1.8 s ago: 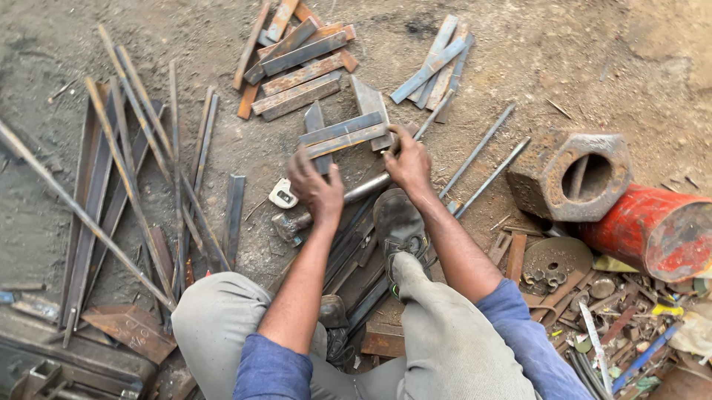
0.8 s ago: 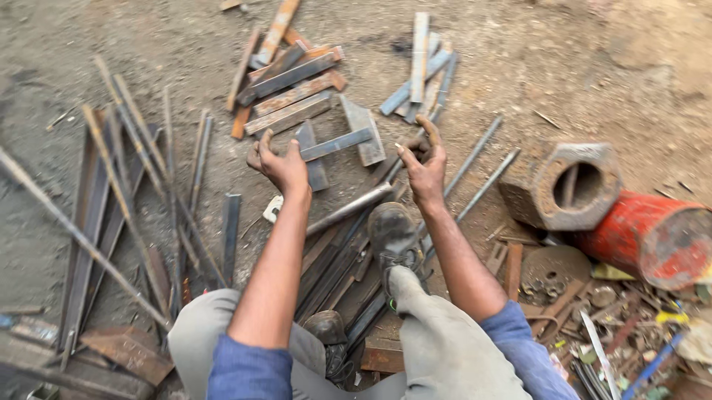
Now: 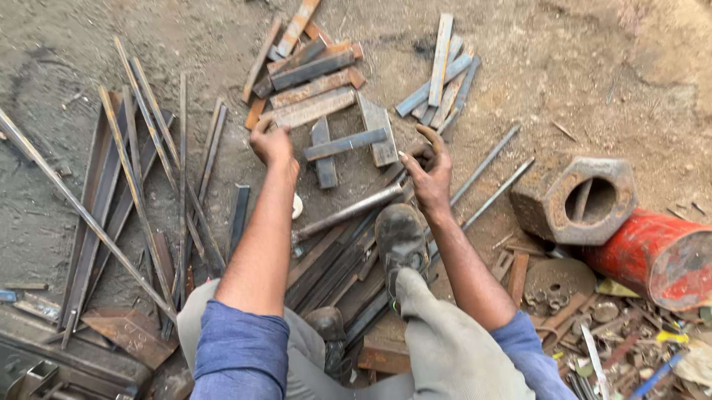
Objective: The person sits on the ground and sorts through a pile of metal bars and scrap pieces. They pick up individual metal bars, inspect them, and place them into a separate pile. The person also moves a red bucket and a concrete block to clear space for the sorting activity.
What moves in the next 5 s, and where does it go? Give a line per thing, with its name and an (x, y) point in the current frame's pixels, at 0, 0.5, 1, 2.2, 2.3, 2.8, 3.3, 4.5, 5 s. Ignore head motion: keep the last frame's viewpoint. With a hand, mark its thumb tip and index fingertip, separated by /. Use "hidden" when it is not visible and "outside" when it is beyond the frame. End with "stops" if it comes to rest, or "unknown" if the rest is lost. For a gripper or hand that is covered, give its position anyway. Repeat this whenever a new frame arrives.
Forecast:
grey-brown flat steel bar: (308, 106) (326, 110) (350, 153) (353, 149) (354, 149) (354, 146) (356, 148) (381, 131) (487, 81)
small white chalk piece: (402, 154) (398, 151) (387, 167) (384, 170) (388, 165) hidden hidden hidden hidden
left hand: (287, 127)/(272, 116) (287, 114)/(282, 115) (309, 161)/(305, 162) (319, 169)/(309, 154) (320, 169)/(311, 153) (352, 181)/(347, 149) (341, 184)/(350, 151) (353, 186)/(340, 166) (299, 121)/(286, 112)
right hand: (404, 158)/(419, 126) (399, 154)/(414, 125) (390, 168)/(397, 141) (387, 173)/(396, 144) (394, 171)/(398, 143) (369, 144)/(368, 143) (377, 145)/(375, 153) (411, 143)/(448, 108) (361, 185)/(358, 163)

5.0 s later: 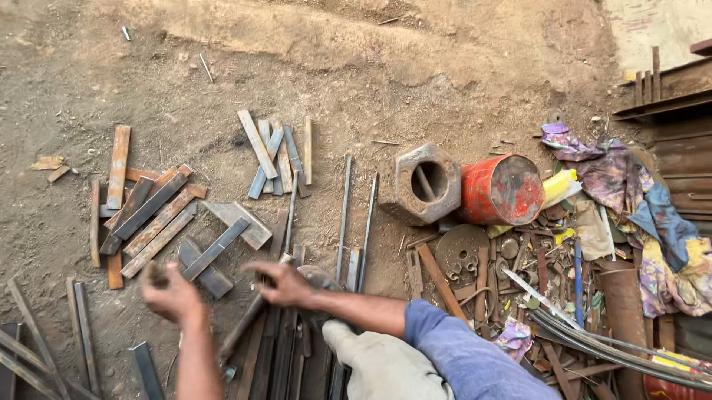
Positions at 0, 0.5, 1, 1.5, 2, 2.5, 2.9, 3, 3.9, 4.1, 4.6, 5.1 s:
pale rust-flecked flat steel bar: (158, 241) (158, 241) (173, 239) (192, 267) (212, 258) (219, 255) (223, 256) (222, 256) (224, 254) (223, 254) (230, 245) (238, 234)
left hand: (172, 265)/(157, 264) (170, 270)/(141, 251) (161, 279)/(153, 266) (208, 277)/(203, 268) (207, 279)/(179, 265) (225, 283)/(200, 281) (229, 286)/(210, 284) (229, 286)/(211, 285) (238, 284)/(230, 255) (240, 281)/(230, 255) (235, 274)/(194, 278) (249, 270)/(208, 270)
right hand: (257, 286)/(243, 269) (265, 290)/(246, 279) (259, 290)/(241, 283) (281, 228)/(272, 218) (280, 242)/(269, 225) (282, 241)/(272, 225) (279, 241)/(268, 224) (277, 241)/(267, 224) (241, 237)/(240, 236) (241, 237)/(243, 238) (278, 235)/(269, 215) (277, 225)/(273, 202)

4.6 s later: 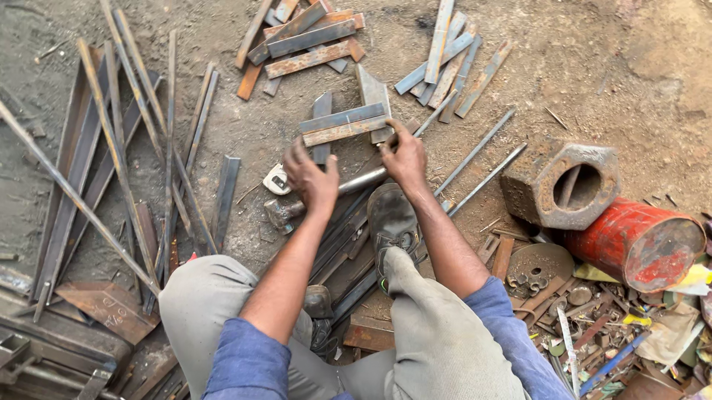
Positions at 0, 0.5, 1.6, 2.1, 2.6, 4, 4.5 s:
pale rust-flecked flat steel bar: (346, 130) (361, 126) (491, 106) stops
rust-patched flat steel bar: (308, 59) (308, 59) (308, 66) (301, 82) (293, 155) (262, 183) (331, 195)
left hand: (330, 158)/(294, 139) (350, 164)/(317, 141) (274, 81)/(276, 57) (283, 104)/(279, 99) (297, 165)/(294, 159) (250, 187)/(251, 183) (314, 208)/(308, 194)
right hand: (388, 147)/(391, 122) (399, 138)/(409, 113) (355, 185)/(347, 169) (357, 187)/(346, 171) (430, 183)/(422, 178) (405, 183)/(399, 177) (422, 197)/(413, 191)

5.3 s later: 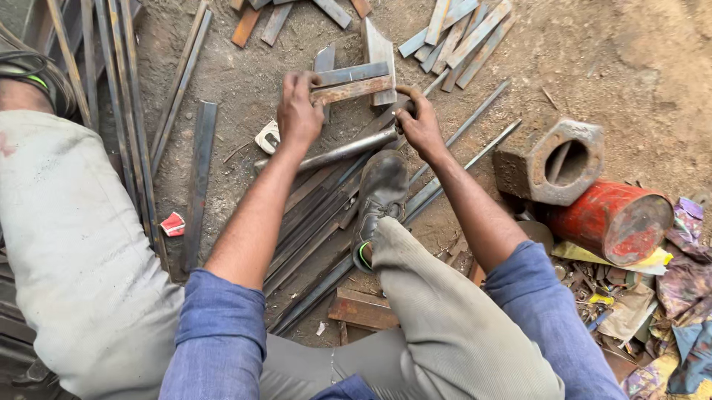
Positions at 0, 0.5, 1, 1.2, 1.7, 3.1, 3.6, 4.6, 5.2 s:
left hand: (318, 102)/(316, 84) (323, 110)/(305, 87) (321, 113)/(302, 89) (322, 113)/(303, 90) (342, 127)/(326, 86) (335, 119)/(306, 99) (350, 133)/(339, 127) (223, 319)/(207, 338) (232, 280)/(233, 272)
right hand: (398, 111)/(396, 86) (393, 115)/(400, 80) (390, 115)/(397, 80) (391, 115)/(397, 80) (372, 84)/(369, 79) (376, 117)/(394, 80) (357, 55)/(398, 7) (5, 369)/outside (41, 341)/outside

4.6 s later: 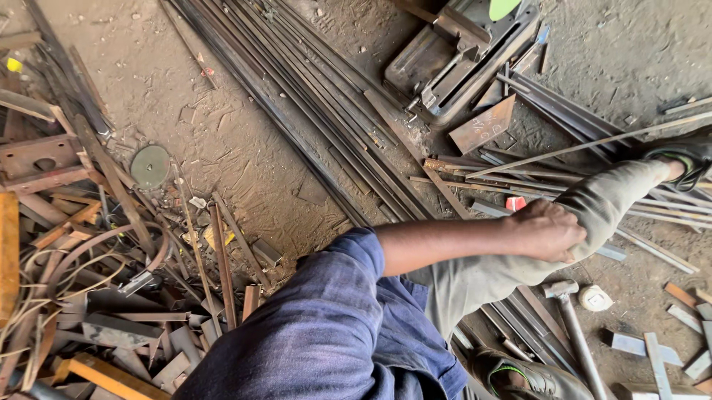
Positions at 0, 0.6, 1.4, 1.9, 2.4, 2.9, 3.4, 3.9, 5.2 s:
dark blue-grey flat steel bar: (708, 325) (708, 325) (708, 325) (708, 325) (708, 325) (694, 329) (661, 359) (625, 352) (639, 352)
left hand: (568, 256)/(554, 240) (547, 246)/(551, 247) (630, 339)/(630, 332) (630, 338)/(648, 350) outside (710, 306)/outside (675, 341)/(675, 340) (640, 328)/(647, 322) (635, 319)/(643, 315)
right hand: (642, 153)/(701, 125) (651, 174)/(701, 156) outside outside (613, 344)/(618, 333) (580, 330)/(586, 324) (616, 347)/(625, 338) (638, 399)/outside (638, 390)/(654, 398)

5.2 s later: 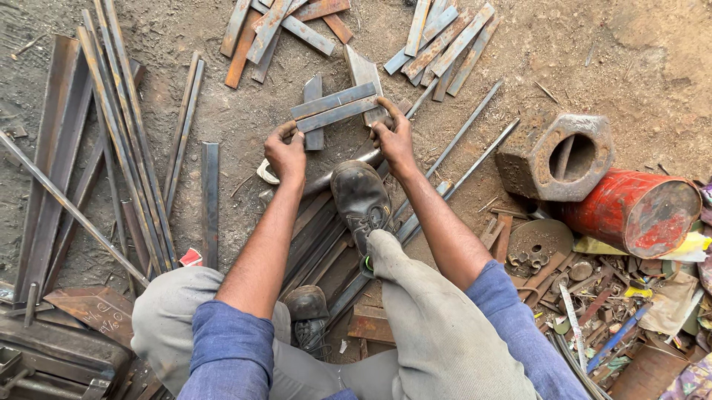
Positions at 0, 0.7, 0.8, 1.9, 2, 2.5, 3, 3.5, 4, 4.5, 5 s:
dark blue-grey flat steel bar: (337, 114) (333, 112) (333, 112) (338, 109) (351, 104) (432, 51) stops
speckled rusty flat steel bar: (285, 10) (285, 10) (285, 10) (285, 10) (285, 10) (285, 10) (285, 10) (290, 38) (326, 120) (335, 112) (333, 111)
grey and orange flat steel bar: (269, 27) (269, 27) (269, 27) (269, 27) (269, 27) (269, 27) (273, 16) (294, 1) stops
small white chalk piece: hidden hidden hidden hidden hidden (349, 141) (342, 144) (334, 146) (359, 134) stops
left hand: (300, 134)/(294, 124) (319, 147)/(326, 119) (320, 148)/(327, 119) (318, 135)/(300, 124) (331, 133)/(314, 120) (311, 92)/(294, 77) (266, 68)/(241, 36) (267, 77)/(267, 67) (293, 138)/(283, 131) (305, 134)/(284, 114) (312, 136)/(282, 112)
right hand: (376, 128)/(381, 98) (345, 104)/(346, 101) (344, 105)/(346, 101) (376, 124)/(381, 96) (392, 118)/(396, 89) (353, 142)/(353, 121) (318, 182)/(307, 165) (338, 150)/(349, 113) (361, 136)/(382, 103) stops

